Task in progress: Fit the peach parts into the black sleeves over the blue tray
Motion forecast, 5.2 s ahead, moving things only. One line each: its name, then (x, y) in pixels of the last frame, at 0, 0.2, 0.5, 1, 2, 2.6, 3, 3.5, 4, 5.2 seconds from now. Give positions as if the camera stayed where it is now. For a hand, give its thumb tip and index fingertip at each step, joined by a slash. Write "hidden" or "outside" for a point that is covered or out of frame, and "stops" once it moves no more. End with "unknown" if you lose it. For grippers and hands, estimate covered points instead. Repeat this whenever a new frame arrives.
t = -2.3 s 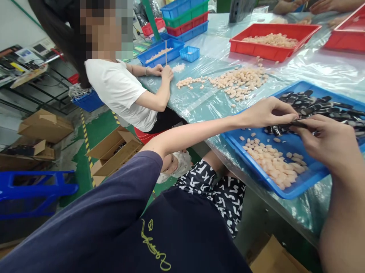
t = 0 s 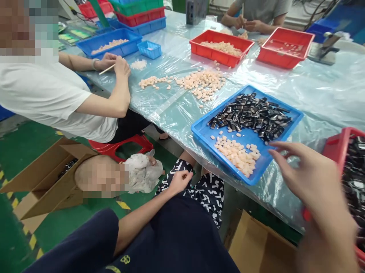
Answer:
black plastic sleeve: hidden hidden (237, 123) (216, 186) (270, 150) hidden hidden hidden hidden hidden
black plastic sleeve: hidden hidden hidden hidden hidden hidden (245, 155) (210, 191) (229, 180) hidden
left hand: (191, 173)/(185, 181) (206, 186)/(198, 193) (209, 190)/(201, 198) (208, 186)/(218, 182) (257, 139)/(259, 143) (220, 125)/(218, 122) (239, 150)/(244, 148) (203, 193)/(214, 190) (216, 177)/(233, 179) (223, 125)/(223, 121)
right hand: (278, 149)/(274, 147) (237, 129)/(240, 129) (235, 127)/(237, 124) (224, 190)/(219, 186) (275, 156)/(272, 151) unknown

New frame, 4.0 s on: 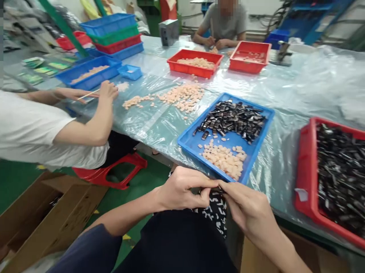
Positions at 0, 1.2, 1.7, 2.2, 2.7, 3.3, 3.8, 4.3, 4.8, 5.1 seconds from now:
black plastic sleeve: hidden hidden (215, 131) (196, 202) (197, 201) (215, 193) hidden hidden hidden hidden
left hand: (206, 188)/(221, 187) (209, 133)/(209, 129) (216, 138)/(219, 138) (192, 201)/(200, 201) (194, 204)/(202, 200) (203, 183)/(215, 187) (201, 134)/(203, 134) (207, 123)/(210, 125) (208, 173)/(218, 173) (212, 172)/(216, 171)
right hand: (228, 192)/(215, 183) (287, 195)/(280, 186) (233, 192)/(228, 182) (198, 204)/(192, 198) (199, 203)/(201, 205) (223, 202)/(217, 191) unknown

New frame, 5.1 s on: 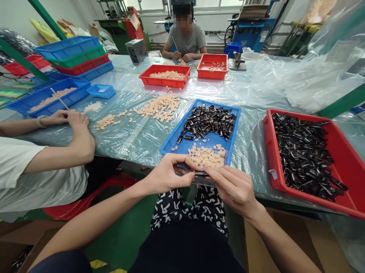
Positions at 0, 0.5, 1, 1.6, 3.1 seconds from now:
black plastic sleeve: (200, 174) (216, 155) hidden hidden hidden
left hand: (195, 174)/(200, 173) (198, 156)/(208, 158) (178, 142)/(180, 145) (184, 136)/(185, 138) (193, 176)/(199, 176)
right hand: (213, 174)/(203, 169) (219, 160)/(212, 154) (323, 162)/(326, 152) (281, 173)/(275, 166) (209, 177)/(204, 175)

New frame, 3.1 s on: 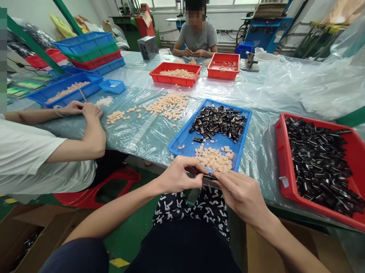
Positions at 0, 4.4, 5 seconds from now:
black plastic sleeve: hidden (270, 190) (320, 167)
left hand: (201, 176)/(207, 177) (261, 189)/(266, 185) (195, 151)/(198, 149)
right hand: (218, 179)/(212, 176) (264, 193)/(255, 188) (320, 172)/(320, 157)

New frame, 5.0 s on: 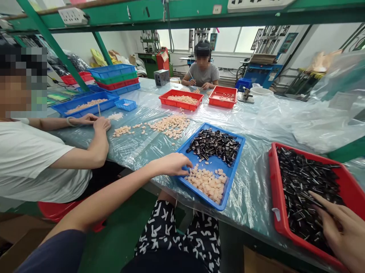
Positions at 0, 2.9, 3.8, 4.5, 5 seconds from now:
black plastic sleeve: hidden hidden (200, 203) (199, 197) (230, 179)
left hand: (191, 171)/(193, 169) (199, 159)/(203, 156) (192, 202)/(202, 203) (196, 195)/(202, 200) (190, 159)/(191, 159)
right hand: (313, 207)/(313, 191) (301, 204)/(328, 182) (208, 205)/(205, 202) (210, 202)/(207, 203) (237, 186)/(229, 177)

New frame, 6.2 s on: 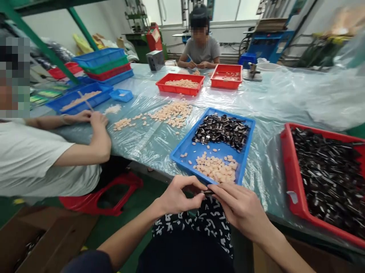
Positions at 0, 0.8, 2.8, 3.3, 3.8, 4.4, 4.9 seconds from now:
black plastic sleeve: (208, 192) (214, 186) hidden hidden hidden hidden hidden
black plastic sleeve: hidden hidden hidden (230, 165) (220, 180) (214, 184) (243, 172)
left hand: (201, 195)/(206, 191) (206, 186)/(214, 184) (208, 132)/(207, 134) (226, 169)/(227, 169) (217, 183)/(227, 182) (209, 182)/(217, 183) (211, 165)/(214, 162)

